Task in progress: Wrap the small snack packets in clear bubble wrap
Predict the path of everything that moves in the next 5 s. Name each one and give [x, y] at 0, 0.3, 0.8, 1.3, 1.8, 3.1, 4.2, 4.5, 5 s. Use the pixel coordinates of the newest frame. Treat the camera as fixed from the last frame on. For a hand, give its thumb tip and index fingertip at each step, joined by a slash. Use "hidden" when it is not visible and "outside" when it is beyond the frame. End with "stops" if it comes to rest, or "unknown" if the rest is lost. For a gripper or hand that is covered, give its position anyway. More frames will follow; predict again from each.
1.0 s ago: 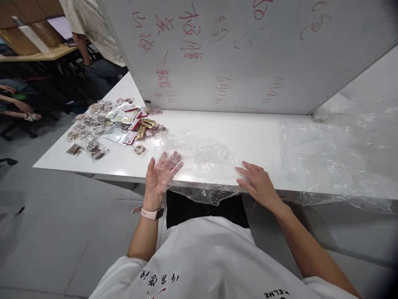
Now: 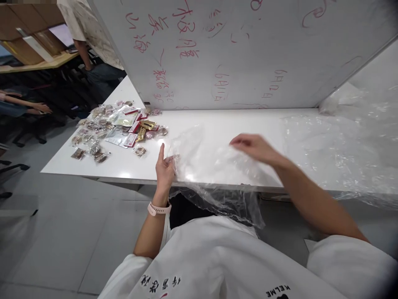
clear plastic wrap sheet: [211, 170] [252, 160] [239, 151] [238, 147] [235, 148] [242, 144] [232, 140] [231, 139] [228, 147]
clear packets of round brown snacks: [160, 132] [160, 132] [160, 132] [162, 133] [176, 142] [237, 153] [228, 149] [229, 150] [227, 156]
left hand: [179, 157]/[163, 144] [187, 147]/[173, 131] [218, 147]/[217, 135] [170, 133]/[159, 129] [179, 144]/[178, 139] [239, 159]/[241, 149] [205, 140]/[213, 137] [223, 152]/[227, 142] [218, 154]/[215, 146]
right hand: [234, 146]/[233, 147] [294, 103]/[301, 95] [232, 142]/[229, 133] [228, 125]/[226, 118] [228, 125]/[226, 118] [249, 187]/[248, 200] [245, 147]/[241, 139] [238, 155]/[236, 145] [244, 154]/[243, 150]

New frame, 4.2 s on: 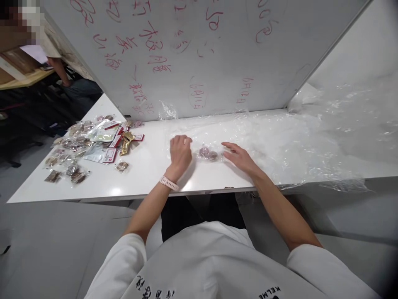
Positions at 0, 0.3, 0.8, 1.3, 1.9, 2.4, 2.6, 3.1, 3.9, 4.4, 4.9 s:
clear plastic wrap sheet: [211, 145] [211, 144] [208, 152] [205, 156] [203, 155] [178, 158] [177, 158] [185, 154] [206, 153] [205, 147] [211, 150]
clear packets of round brown snacks: [209, 154] [211, 154] [209, 161] [210, 159] [212, 159] [200, 160] [203, 163] [201, 164] [211, 164] [211, 164] [215, 154]
left hand: [186, 148]/[194, 144] [205, 157]/[208, 147] [200, 160]/[197, 152] [200, 154]/[197, 151] [217, 175]/[214, 155] [211, 175]/[211, 166] [197, 191]/[196, 179] [198, 164]/[198, 152] [206, 170]/[214, 164] [210, 169]/[213, 165] [210, 149]/[205, 146]
right hand: [223, 151]/[221, 144] [219, 159]/[217, 149] [224, 158]/[223, 154] [220, 153]/[219, 154] [238, 167]/[240, 163] [203, 170]/[197, 161] [204, 173]/[198, 163] [205, 173]/[199, 166] [198, 143]/[200, 132] [217, 157]/[214, 149] [216, 152]/[218, 147]

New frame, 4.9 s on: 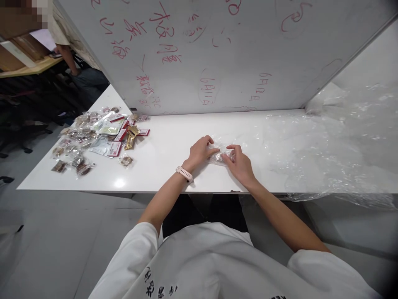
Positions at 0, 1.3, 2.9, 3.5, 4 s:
clear plastic wrap sheet: [222, 154] [223, 149] [318, 99] [326, 97] [326, 97]
clear packets of round brown snacks: [222, 155] [223, 151] [318, 100] hidden hidden
clear plastic wrap sheet: [298, 155] [298, 155] [298, 155] [263, 149] [232, 159]
left hand: [218, 150]/[212, 146] [221, 147]/[216, 145] [220, 140]/[222, 140] [205, 128]/[204, 126] [182, 150]/[178, 141]
right hand: [223, 153]/[226, 149] [227, 147]/[224, 145] [328, 80]/[335, 89] [211, 166]/[209, 152] [239, 149]/[238, 139]

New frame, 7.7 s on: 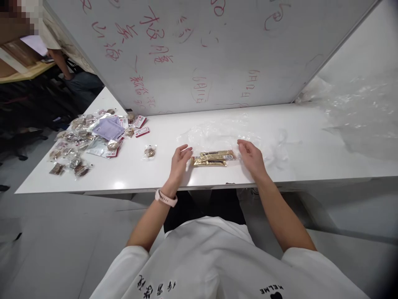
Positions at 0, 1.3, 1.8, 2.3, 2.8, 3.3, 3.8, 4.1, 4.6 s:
clear plastic wrap sheet: [221, 151] [228, 157] [231, 155] [237, 157] [214, 151] [213, 161] [220, 159] [229, 165] outside
gold snack packets: [213, 159] [211, 161] [203, 155] [216, 157] [211, 156] [213, 166] [220, 161] [229, 165] outside
left hand: [192, 150]/[190, 146] [201, 161]/[199, 160] [175, 165]/[176, 162] [215, 166]/[214, 151] [209, 164]/[211, 150] [206, 168]/[211, 162] [216, 153]/[213, 151] [229, 154]/[221, 159] [232, 139]/[234, 141]
right hand: [237, 143]/[235, 140] [220, 159]/[219, 161] [217, 161]/[210, 155] [229, 173]/[222, 164] [214, 164]/[211, 153] [220, 172]/[213, 165] [225, 157]/[224, 148] [228, 169]/[229, 164] [394, 88]/[385, 87]

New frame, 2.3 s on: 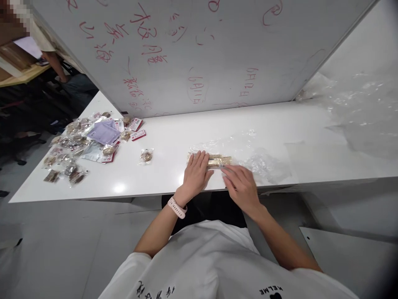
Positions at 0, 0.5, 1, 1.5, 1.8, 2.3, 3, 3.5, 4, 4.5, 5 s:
clear plastic wrap sheet: [236, 160] [213, 154] [212, 165] [219, 162] [228, 168] outside [316, 86] stops
gold snack packets: [215, 160] [210, 159] [212, 171] [219, 164] [229, 169] outside [316, 84] stops
clear plastic wrap sheet: [323, 159] [323, 159] [323, 159] [323, 159] [323, 159] [323, 159] [323, 159] [279, 162] [222, 160] [218, 162] [219, 160]
small red and white packets: [138, 135] [138, 135] [138, 135] [138, 135] [138, 135] [138, 135] [138, 135] [138, 135] [138, 135] [138, 135] [136, 123]
left hand: [213, 170]/[212, 154] [208, 168]/[209, 153] [205, 172]/[210, 166] [215, 156]/[212, 154] [228, 157]/[221, 163] [232, 141]/[234, 143] [232, 143]/[235, 145] [231, 139]/[233, 139] [203, 153]/[206, 149] [138, 143]/[140, 136] [140, 127]/[134, 124]
right hand: [229, 178]/[221, 168] [213, 168]/[210, 157] [219, 176]/[212, 170] [224, 160]/[223, 151] [228, 173]/[229, 167] outside/[393, 84] [316, 89]/[333, 72] [263, 150]/[272, 142] [190, 162]/[181, 150] [188, 162]/[182, 154] [187, 162]/[182, 154]

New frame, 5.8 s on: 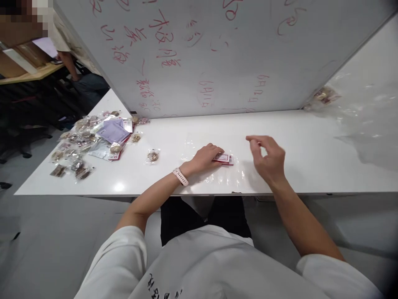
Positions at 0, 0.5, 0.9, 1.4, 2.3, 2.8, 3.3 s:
clear plastic wrap sheet: [221, 164] [221, 164] [221, 164] [221, 164] [211, 172] [209, 166] [212, 164]
small red and white packets: [223, 159] [221, 165] [221, 161] [224, 161] [212, 177] [212, 177] [212, 172]
left hand: [221, 162]/[222, 155] [222, 170]/[220, 161] [220, 165]/[221, 154] [225, 165]/[226, 155] [182, 192]/[183, 193] [181, 173]/[185, 168] [211, 175]/[216, 170]
right hand: [251, 146]/[244, 139] [238, 172]/[232, 162] [267, 175]/[267, 165] [269, 175]/[272, 163] [245, 198]/[239, 188] [239, 166]/[249, 175] [262, 168]/[260, 164]

